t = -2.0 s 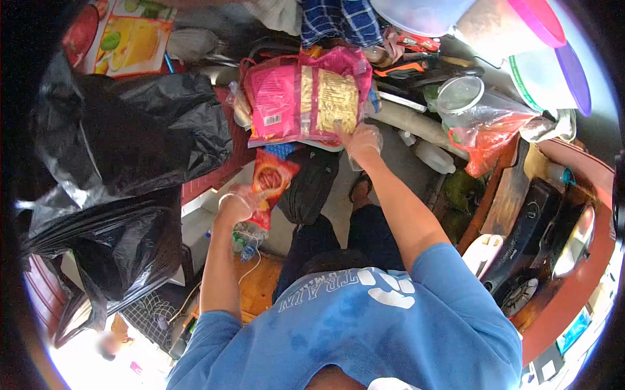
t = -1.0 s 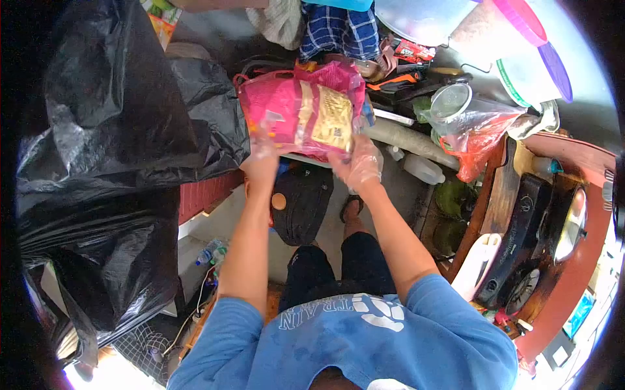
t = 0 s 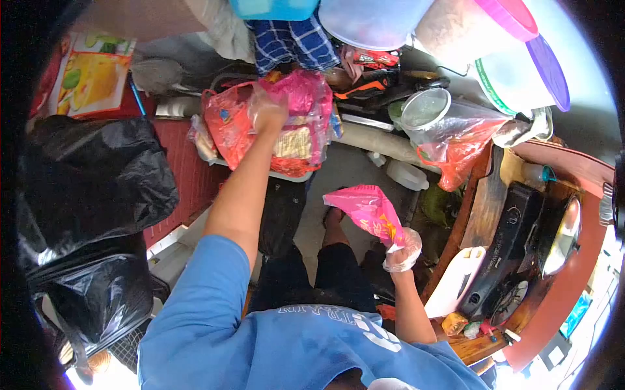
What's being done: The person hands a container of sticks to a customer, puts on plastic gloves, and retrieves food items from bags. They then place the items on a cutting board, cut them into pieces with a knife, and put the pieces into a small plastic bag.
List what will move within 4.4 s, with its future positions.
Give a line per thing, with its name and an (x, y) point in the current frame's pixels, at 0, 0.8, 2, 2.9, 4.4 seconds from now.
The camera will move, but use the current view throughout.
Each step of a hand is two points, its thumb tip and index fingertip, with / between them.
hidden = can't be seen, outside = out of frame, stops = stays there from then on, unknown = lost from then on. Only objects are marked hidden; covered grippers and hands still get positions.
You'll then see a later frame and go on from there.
large pink bag of fries: (369, 213) (321, 218) (351, 240) (359, 240) (348, 236)
crumpled pink bag of fries: (301, 117) (318, 169) (358, 211) (367, 211) (357, 208)
red plastic carrier bag: (291, 166) (291, 166) (292, 131) stops
left hand: (286, 94)/(260, 84) (303, 216)/(306, 202) (275, 161)/(277, 156) (296, 138)/(293, 131) (298, 147)/(290, 136)
right hand: (390, 232)/(389, 234) (342, 212)/(353, 170) (362, 240)/(365, 226) (377, 238)/(378, 227) (364, 236)/(362, 225)

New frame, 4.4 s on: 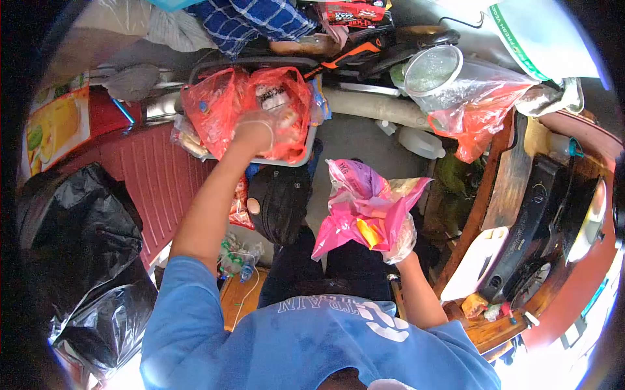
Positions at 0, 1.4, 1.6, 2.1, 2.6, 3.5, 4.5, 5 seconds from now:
large pink bag of fries: (352, 228) (356, 224) (355, 223) (351, 228) (362, 232) (377, 220) (351, 222) (348, 229)
clear pack of white sausages: hidden hidden hidden hidden hidden hidden (221, 138) (243, 103)
left hand: (287, 131)/(278, 119) (274, 101)/(264, 103) (276, 110)/(267, 110) (280, 104)/(275, 101) (281, 102)/(274, 96) (276, 119)/(269, 110) (212, 153)/(209, 149) (218, 127)/(208, 126)

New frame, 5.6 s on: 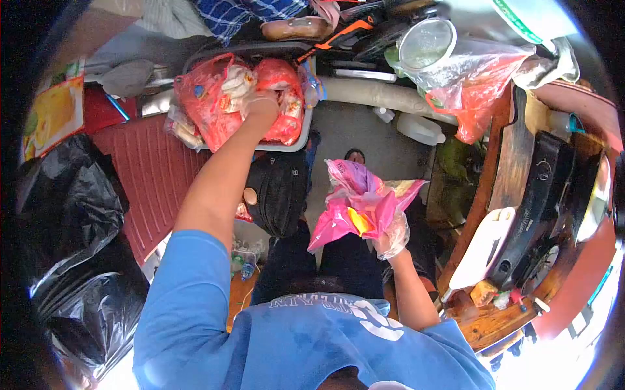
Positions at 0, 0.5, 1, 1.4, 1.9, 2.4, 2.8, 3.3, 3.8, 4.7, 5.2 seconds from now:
large pink bag of fries: (350, 220) (340, 217) (326, 217) (338, 227) (436, 263) (450, 285) (433, 265) (423, 251) (402, 224) (361, 228) (241, 264)
crumpled pink bag of fries: (359, 190) (352, 189) (345, 186) (351, 192) (392, 251) (434, 263) (429, 237) (411, 213) (397, 192) (375, 184) (297, 173)
red plastic carrier bag: (282, 99) (282, 99) (282, 99) (282, 99) (282, 99) (282, 99) (282, 99) (284, 97) (282, 99) (276, 106) (233, 121)
clear zip bag with red print: (287, 107) (264, 109) (246, 112) (252, 114) (471, 224) (484, 265) stops
left hand: (269, 100)/(265, 99) (261, 121)/(259, 112) (237, 114)/(238, 108) (242, 113)/(239, 110) (486, 234)/(478, 233) (494, 256)/(492, 247) (372, 158)/(368, 149) (288, 97)/(281, 93) (277, 90)/(273, 86) (274, 124)/(274, 118) (198, 190)/(181, 165)
right hand: (367, 220)/(365, 207) (361, 218)/(360, 202) (354, 218)/(353, 204) (361, 224)/(361, 209) (391, 264)/(397, 248) (422, 275)/(429, 264) (416, 263)/(414, 261) (413, 243)/(411, 231) (399, 226)/(405, 214) (382, 221)/(395, 198) (322, 211)/(331, 172)

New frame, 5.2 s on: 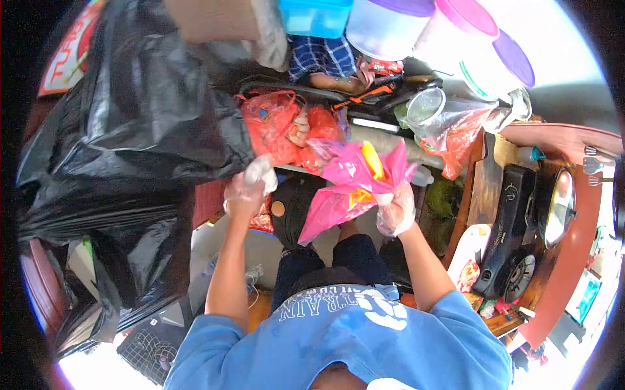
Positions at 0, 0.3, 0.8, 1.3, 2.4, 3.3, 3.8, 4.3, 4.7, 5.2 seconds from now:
large pink bag of fries: (344, 197) (290, 152) (305, 97) (309, 86) (309, 86) hidden hidden hidden hidden hidden
crumpled pink bag of fries: (365, 164) (310, 114) (312, 151) (324, 150) hidden hidden hidden hidden hidden hidden
clear bag of white fish balls: (260, 174) (232, 213) (247, 233) (277, 255) (446, 333) (466, 322) (460, 335) (462, 328) (474, 291) (493, 256)
white-handled knife: (477, 246) hidden hidden hidden (479, 254) (505, 301) (513, 321) stops
knife with pink and blue handle: hidden hidden hidden hidden hidden hidden hidden (533, 321) (534, 263) (491, 193)
left hand: (260, 183)/(250, 161) (239, 224)/(226, 203) (251, 245)/(244, 222) (270, 253)/(269, 230) (476, 245)/(481, 243) (521, 317)/(522, 315) (509, 319)/(513, 313) (531, 333)/(534, 328) (542, 264)/(547, 262) (487, 191)/(490, 188)
right hand: (367, 194)/(373, 173) (312, 134)/(313, 125) (320, 135)/(342, 118) (333, 206)/(341, 194) (437, 327)/(434, 318) (447, 321)/(445, 312) (441, 332)/(442, 321) (450, 325)/(448, 313) (467, 287)/(464, 278) (472, 253)/(471, 250)

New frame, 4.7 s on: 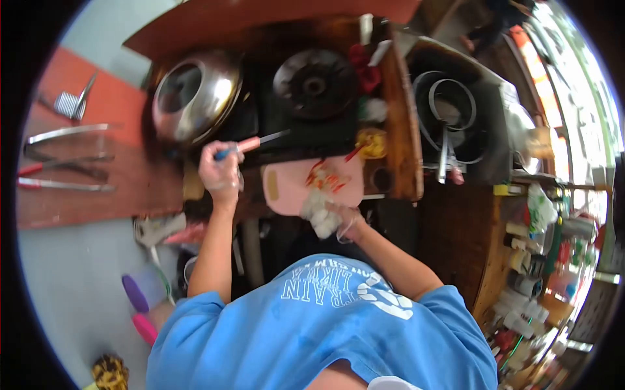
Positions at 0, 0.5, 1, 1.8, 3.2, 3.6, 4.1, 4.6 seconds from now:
clear zip bag with red print: (327, 178) (327, 178) (323, 179) (336, 190) (351, 194) (355, 205) (362, 219) (397, 240)
clear bag of white fish balls: (320, 214) (282, 185) stops
knife with pink and blue handle: (250, 144) (228, 196) (230, 193) (230, 193) (230, 193) (230, 193) (230, 193) hidden
left hand: (234, 152)/(227, 146) (226, 214)/(222, 213) (300, 205)/(308, 198) (339, 201)/(336, 184) (322, 186)/(326, 177) (321, 180)/(329, 167) (332, 201)/(340, 196) (394, 252)/(402, 249)
right hand: (327, 203)/(321, 201) (291, 202)/(290, 197) (335, 182)/(335, 186) (360, 188)/(353, 181) (370, 198)/(363, 195) (372, 210)/(364, 203) (373, 215)/(367, 205) (407, 256)/(406, 240)

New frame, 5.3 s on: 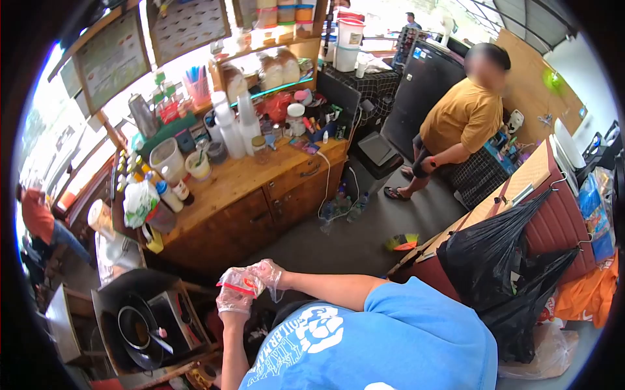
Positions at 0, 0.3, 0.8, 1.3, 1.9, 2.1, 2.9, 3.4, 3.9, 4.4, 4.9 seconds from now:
clear zip bag with red print: (241, 284) (251, 255) (252, 239) (241, 243) (238, 241) (233, 249) outside outside stops
left hand: (251, 290)/(241, 278) (261, 263)/(251, 249) (259, 250)/(253, 241) (247, 258)/(243, 248) (252, 244)/(243, 233) (249, 252)/(238, 240) outside outside outside outside outside
right hand: (247, 271)/(243, 276) (257, 242)/(257, 253) (257, 225)/(258, 239) (249, 234)/(245, 240) (246, 233)/(240, 235) (243, 241)/(239, 241) outside outside outside/(234, 386) outside/(254, 388) outside/(256, 387)

